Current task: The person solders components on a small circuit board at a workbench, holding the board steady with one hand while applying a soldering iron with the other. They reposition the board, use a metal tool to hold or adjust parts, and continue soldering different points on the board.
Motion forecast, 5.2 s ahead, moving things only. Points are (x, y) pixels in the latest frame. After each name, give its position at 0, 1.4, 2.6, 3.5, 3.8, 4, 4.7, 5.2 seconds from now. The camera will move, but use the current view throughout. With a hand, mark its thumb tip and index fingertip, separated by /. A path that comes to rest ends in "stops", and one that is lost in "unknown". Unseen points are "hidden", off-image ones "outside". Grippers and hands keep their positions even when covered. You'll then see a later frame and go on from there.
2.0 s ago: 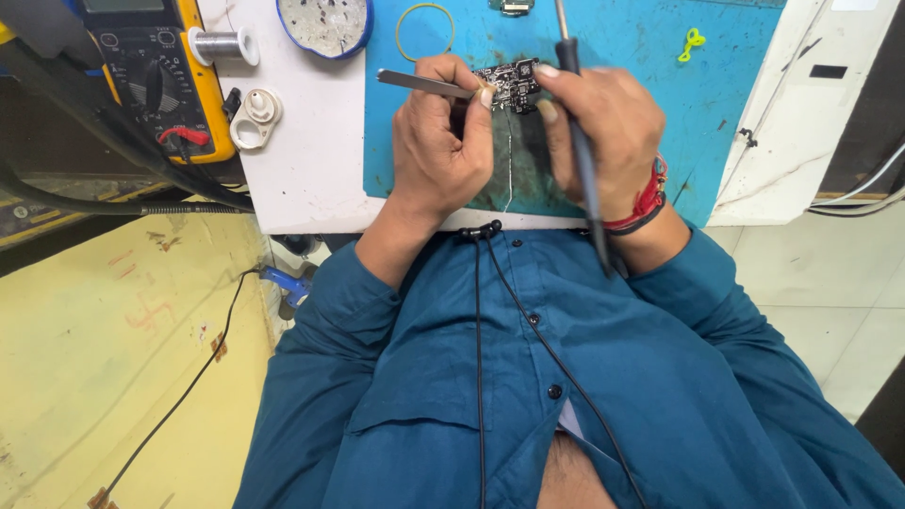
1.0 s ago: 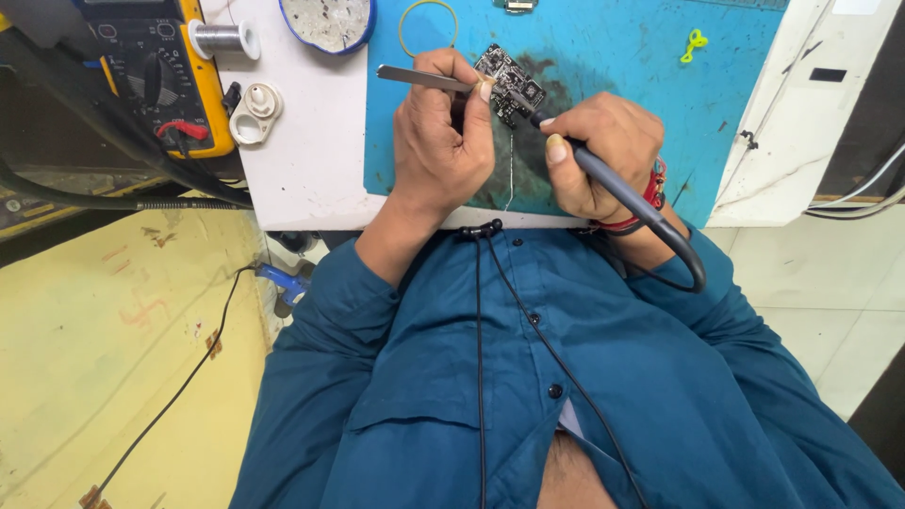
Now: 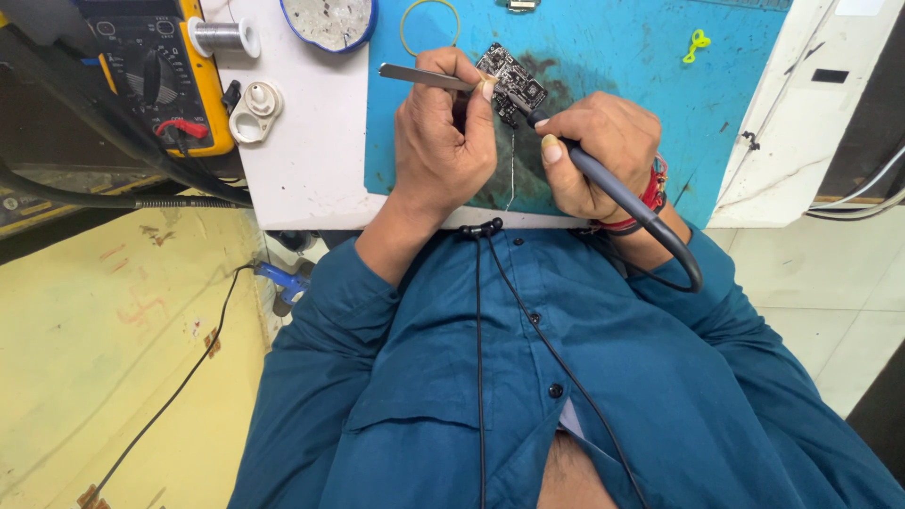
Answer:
grey soldering iron: (591, 167) (624, 129) (607, 149) stops
left hand: (487, 83)/(474, 74) (481, 68)/(464, 56) (490, 82)/(477, 74) stops
right hand: (548, 136)/(552, 129) (579, 100)/(585, 90) (554, 119)/(564, 117) stops

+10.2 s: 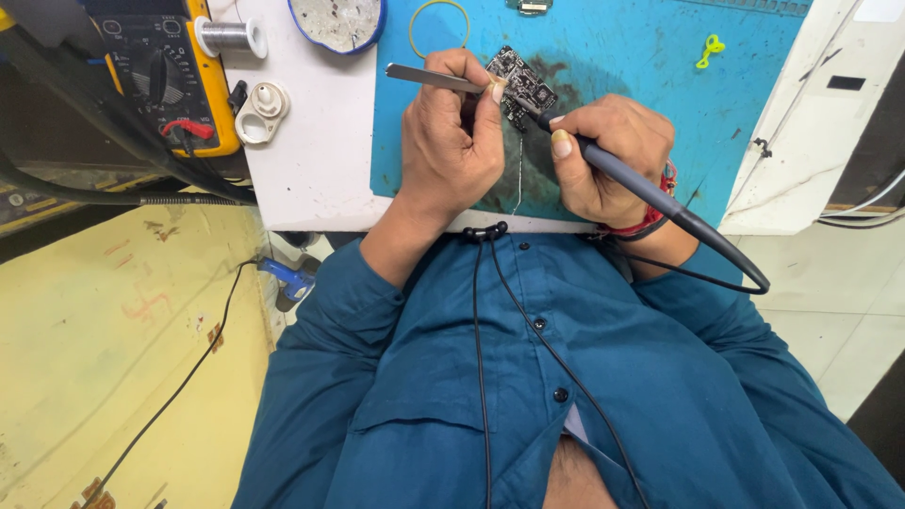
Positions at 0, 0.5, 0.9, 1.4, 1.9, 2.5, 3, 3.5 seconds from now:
grey soldering iron: (605, 161) (604, 162) (605, 163) (604, 164) (605, 163) (600, 167) (561, 133) (592, 119)
right hand: (557, 129)/(565, 127) (557, 131)/(566, 128) (558, 130)/(566, 127) (557, 130)/(565, 127) (556, 130)/(564, 126) (557, 133)/(564, 129) (523, 119)/(539, 77) (553, 100)/(597, 54)

